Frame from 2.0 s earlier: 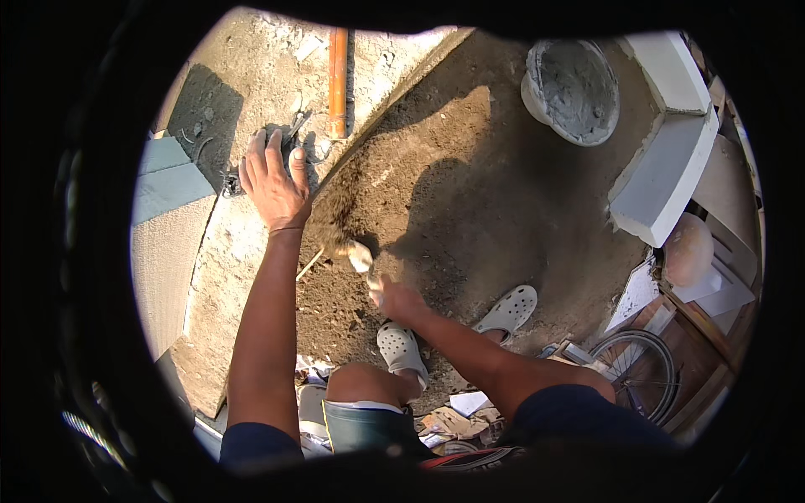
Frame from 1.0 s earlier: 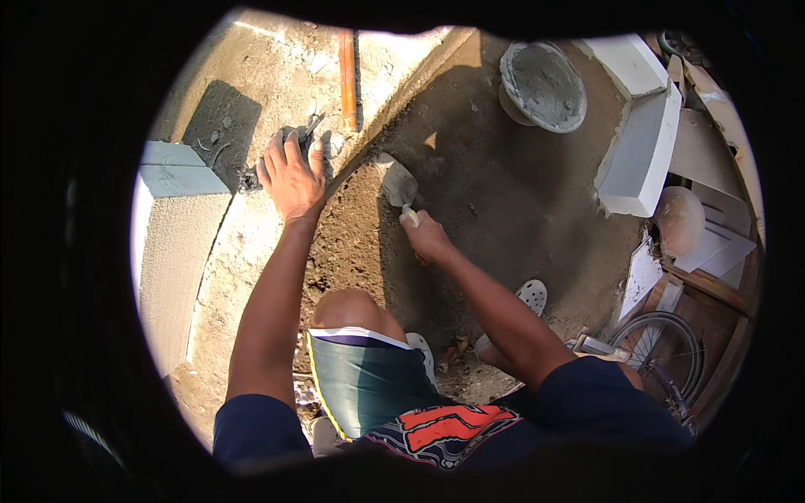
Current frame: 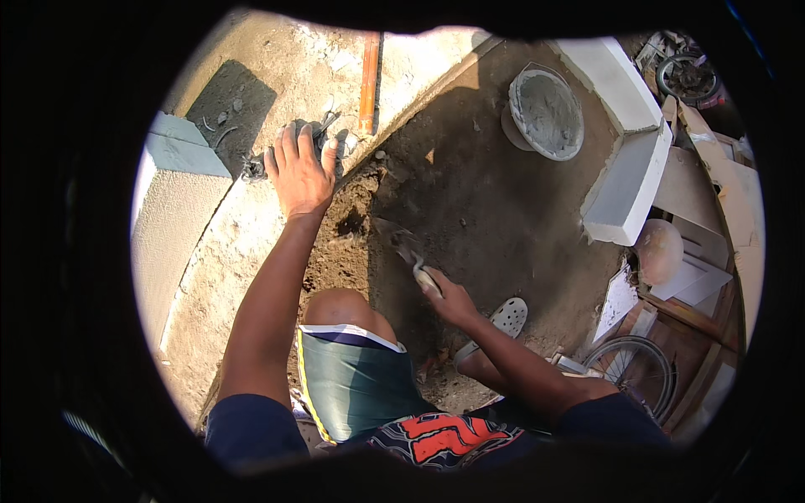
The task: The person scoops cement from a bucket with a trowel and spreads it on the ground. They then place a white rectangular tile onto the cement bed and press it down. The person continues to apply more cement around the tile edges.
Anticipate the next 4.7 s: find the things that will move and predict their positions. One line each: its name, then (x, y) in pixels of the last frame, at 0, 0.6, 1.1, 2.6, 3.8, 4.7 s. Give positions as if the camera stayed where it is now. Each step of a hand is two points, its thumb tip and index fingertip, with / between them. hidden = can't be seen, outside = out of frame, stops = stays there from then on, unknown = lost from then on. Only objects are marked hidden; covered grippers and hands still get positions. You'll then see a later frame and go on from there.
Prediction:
metal trowel with wooden handle: (406, 249) (430, 217) (444, 158) (380, 233) (355, 273) (442, 168)
left hand: (333, 141)/(305, 125) (333, 143)/(305, 127) (331, 142)/(303, 127) (329, 144)/(304, 128) (324, 137)/(300, 123) (318, 147)/(294, 135)
right hand: (434, 293)/(435, 276) (444, 237)/(437, 233) (445, 171)/(441, 169) (383, 279)/(393, 267) (374, 317)/(372, 303) (411, 224)/(418, 223)

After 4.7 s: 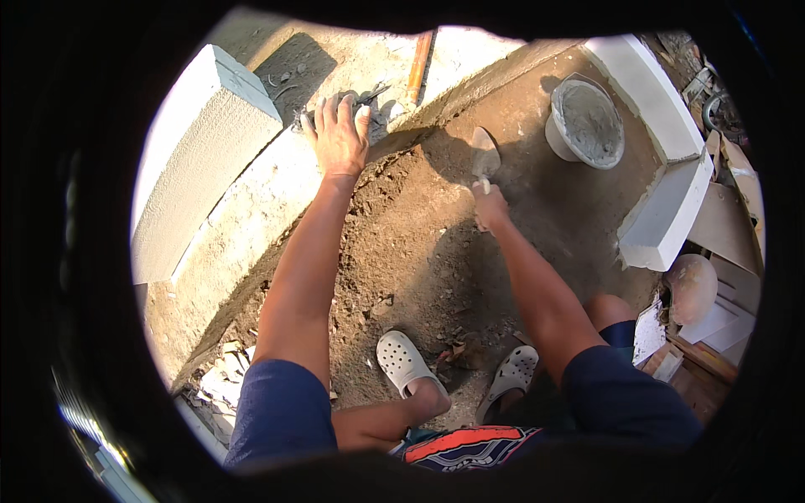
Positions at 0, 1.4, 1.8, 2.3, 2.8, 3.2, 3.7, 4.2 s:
metal trowel with wooden handle: (484, 160) (466, 243) (501, 258) (564, 286) (557, 299) (510, 336) (561, 347) (515, 408)
left hand: (367, 109)/(348, 97) (320, 150)/(298, 137) (336, 169)/(316, 136) (335, 167)/(313, 133) (334, 162)/(316, 131) (336, 160)/(317, 129) (333, 156)/(312, 126) (332, 158)/(311, 126)
right hand: (446, 208)/(454, 212) (469, 286)/(480, 277) (486, 302)/(497, 296) (523, 309)/(533, 310) (521, 326)/(531, 331) (474, 362)/(486, 366) (551, 358)/(538, 359) (515, 409)/(507, 416)

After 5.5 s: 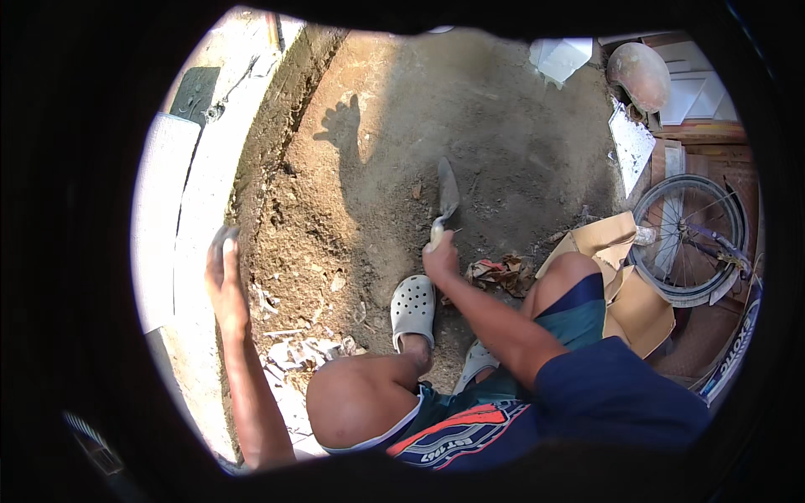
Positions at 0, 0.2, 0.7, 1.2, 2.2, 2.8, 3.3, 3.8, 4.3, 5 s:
metal trowel with wooden handle: (445, 199) (351, 257) (357, 202) (317, 200) (347, 104) (321, 226) (463, 193) (331, 30) (462, 142) (588, 292)
left hand: (232, 246)/(232, 230) (216, 282)/(220, 267) (155, 394)/(164, 364) (222, 360)/(219, 345) (294, 386)/(253, 356) (327, 384)/(279, 346) (305, 371)/(268, 337) (343, 380)/(300, 332) (310, 356)/(283, 330) (364, 235)/(347, 209)
right hand: (431, 243)/(446, 235) (388, 294)/(390, 277) (374, 236)/(390, 224) (341, 222)/(343, 199) (349, 138)/(355, 124) (343, 266)/(342, 247) (459, 227)/(473, 230) (387, 138)/(404, 101) (451, 190)/(463, 186) (595, 296)/(583, 305)

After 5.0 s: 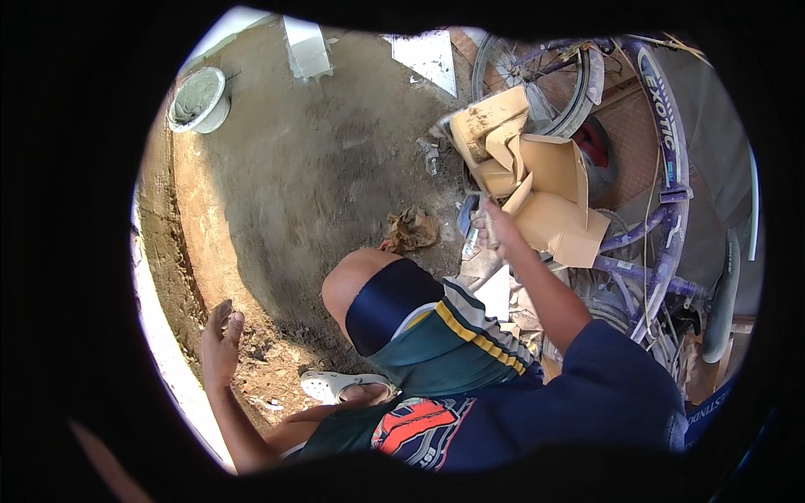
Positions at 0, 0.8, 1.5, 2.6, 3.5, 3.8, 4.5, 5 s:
metal trowel with wooden handle: (475, 201) (401, 116) (190, 136) (395, 160) (358, 187) (440, 191) (503, 163) (366, 81)
white plastic cement bucket: (199, 101) (199, 101) (199, 101) (199, 101) (199, 101) (199, 101) (199, 101) (191, 120)
crumpled open cardboard box: (538, 182) (459, 176) (270, 207) hidden outside hidden hidden hidden
left hand: (239, 314)/(228, 304) (258, 381)/(245, 372) (269, 301)/(205, 272) (235, 474)/(219, 477) outside (257, 426)/(259, 424) (178, 152)/(188, 157) (188, 145)/(199, 144)
right hand: (486, 198)/(481, 214) (437, 153)/(446, 134) (288, 138)/(269, 112) (397, 166)/(411, 165) (393, 214)/(398, 198) (445, 213)/(457, 200) (526, 196)/(543, 184) (389, 121)/(422, 108)

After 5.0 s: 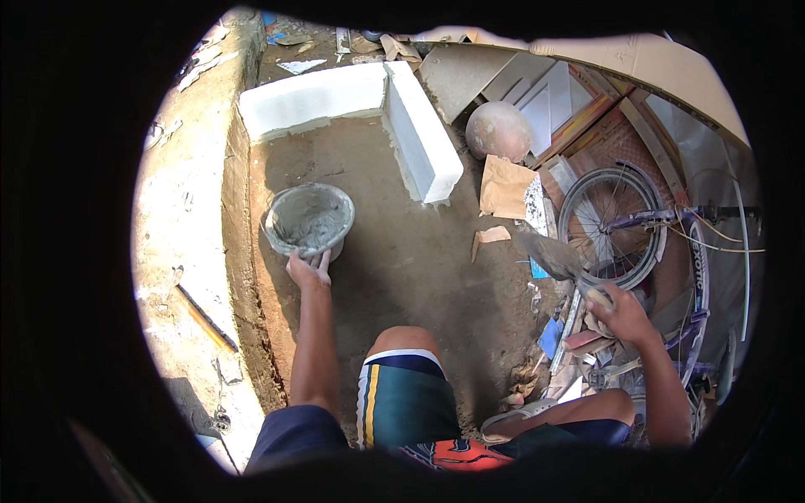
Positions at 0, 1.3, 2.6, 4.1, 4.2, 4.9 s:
metal trowel with wooden handle: (560, 263) (365, 334) (467, 243) (407, 298) (417, 284) (468, 241)
white plastic cement bucket: (308, 223) (355, 311) (358, 309) (374, 285) (372, 279) (352, 281)
left hand: (294, 247)/(301, 247) (320, 317)/(319, 298) (356, 336)/(358, 331) (338, 312)/(332, 311) (333, 308)/(329, 307) (310, 319)/(317, 316)
right hand: (591, 307)/(599, 294) (388, 349)/(376, 332) (455, 277)/(466, 266) (452, 331)/(439, 322) (461, 322)/(451, 311) (483, 262)/(485, 255)

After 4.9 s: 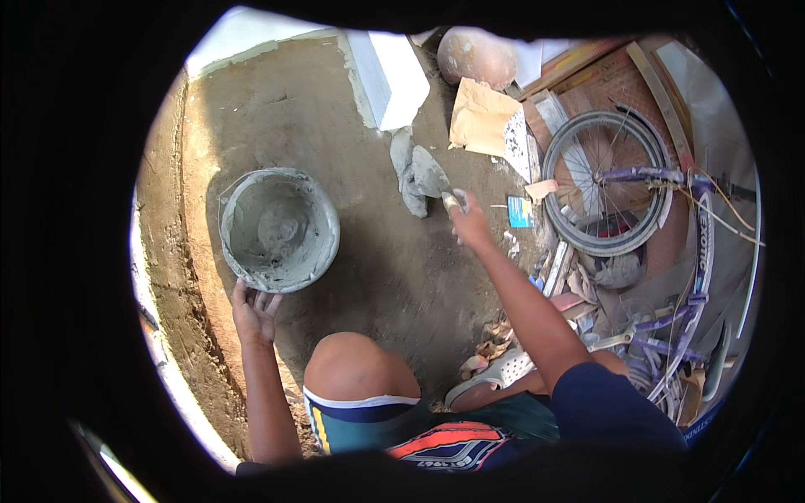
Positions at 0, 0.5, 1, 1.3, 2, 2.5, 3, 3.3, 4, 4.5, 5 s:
metal trowel with wooden handle: (433, 177) (433, 194) (451, 251) (461, 278) (383, 328) (482, 286) (463, 255) (473, 295) (465, 269) (460, 256) (483, 299)
white plastic cement bucket: (279, 230) (277, 226) (305, 265) (331, 290) (362, 296) (351, 298) (348, 293) (351, 293) (357, 300) (352, 300) (341, 292)
left hand: (238, 279)/(250, 274) (247, 262)/(244, 261) (276, 298)/(269, 297) (307, 316)/(291, 317) (343, 308)/(325, 308) (319, 316)/(309, 315) (320, 301)/(306, 300) (323, 302)/(309, 301) (330, 316)/(318, 314) (324, 320)/(314, 316) (309, 307)/(298, 304)
right hand: (450, 205)/(453, 196) (457, 198)/(448, 189) (473, 275)/(468, 256) (484, 305)/(479, 286) (413, 335)/(400, 325) (484, 323)/(487, 301) (491, 270)/(485, 261) (499, 305)/(492, 294) (497, 281)/(488, 266) (492, 257)/(482, 251) (507, 315)/(499, 300)

